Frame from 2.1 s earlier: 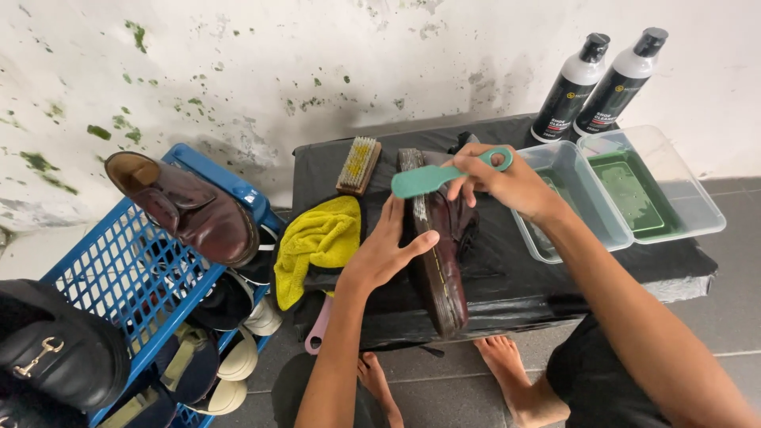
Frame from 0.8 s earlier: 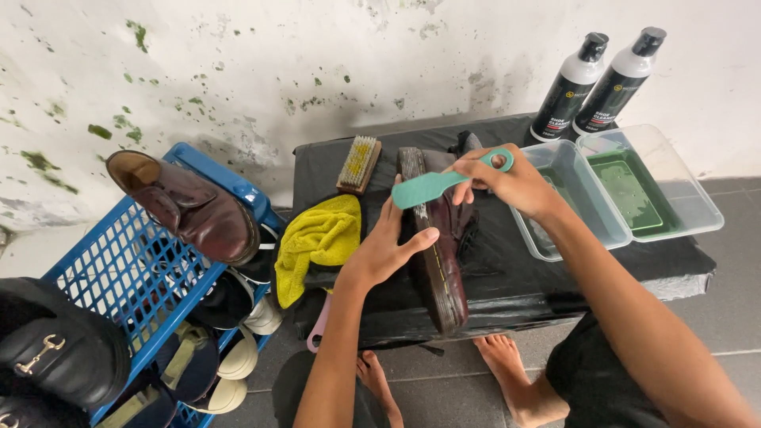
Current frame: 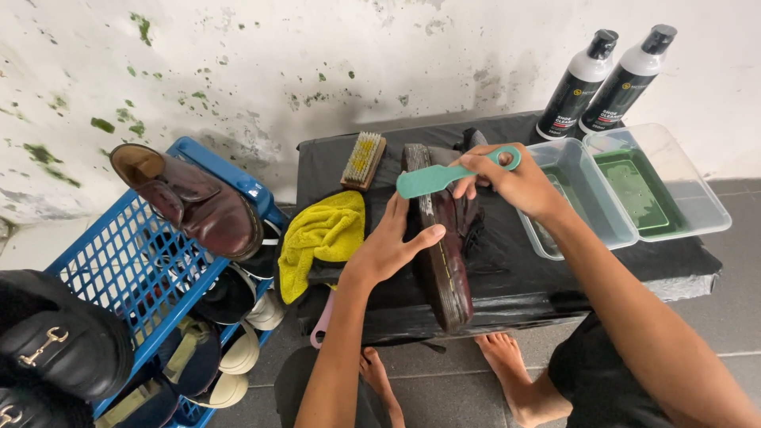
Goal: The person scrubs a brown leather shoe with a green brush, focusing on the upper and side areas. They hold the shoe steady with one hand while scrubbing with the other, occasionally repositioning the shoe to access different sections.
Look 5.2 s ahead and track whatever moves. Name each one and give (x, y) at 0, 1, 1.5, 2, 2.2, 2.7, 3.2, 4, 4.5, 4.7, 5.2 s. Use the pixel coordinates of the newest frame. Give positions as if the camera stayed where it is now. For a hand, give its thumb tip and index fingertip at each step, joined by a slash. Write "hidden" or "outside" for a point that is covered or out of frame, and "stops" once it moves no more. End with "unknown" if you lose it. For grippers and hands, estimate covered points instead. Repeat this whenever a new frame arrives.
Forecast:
green scrub brush: (455, 174) (457, 164) (465, 158) (464, 165) (463, 170) (458, 165) (467, 166) (468, 163) (470, 170) (475, 163) (464, 155)
left hand: (446, 227)/(407, 178) (448, 226)/(406, 175) (449, 228)/(407, 174) (437, 225)/(402, 181) (435, 221)/(402, 184) (424, 228)/(409, 182) (433, 227)/(407, 185) (431, 225)/(406, 181) (427, 223)/(405, 178) (425, 224)/(405, 178) (430, 230)/(407, 182)
right hand: (464, 156)/(453, 179) (465, 155)/(444, 164) (472, 147)/(454, 170) (474, 155)/(452, 161) (470, 159)/(450, 166) (463, 156)/(448, 168) (470, 153)/(453, 169) (472, 152)/(459, 164) (478, 156)/(467, 177) (479, 150)/(472, 175) (471, 143)/(458, 166)

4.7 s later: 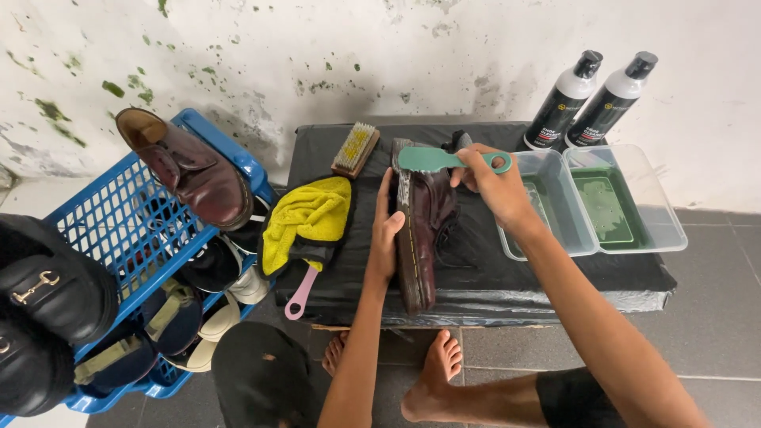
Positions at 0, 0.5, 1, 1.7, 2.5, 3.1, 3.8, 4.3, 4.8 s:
green scrub brush: (453, 160) (443, 151) (444, 152) (432, 160) (440, 162) (437, 161) (430, 162) (449, 165) (447, 171)
right hand: (458, 149)/(450, 171) (451, 141)/(437, 161) (452, 144)/(437, 164) (437, 147)/(428, 166) (448, 150)/(434, 163) (445, 152)/(432, 166) (438, 151)/(428, 173) (457, 152)/(446, 177) (457, 162)/(447, 188)

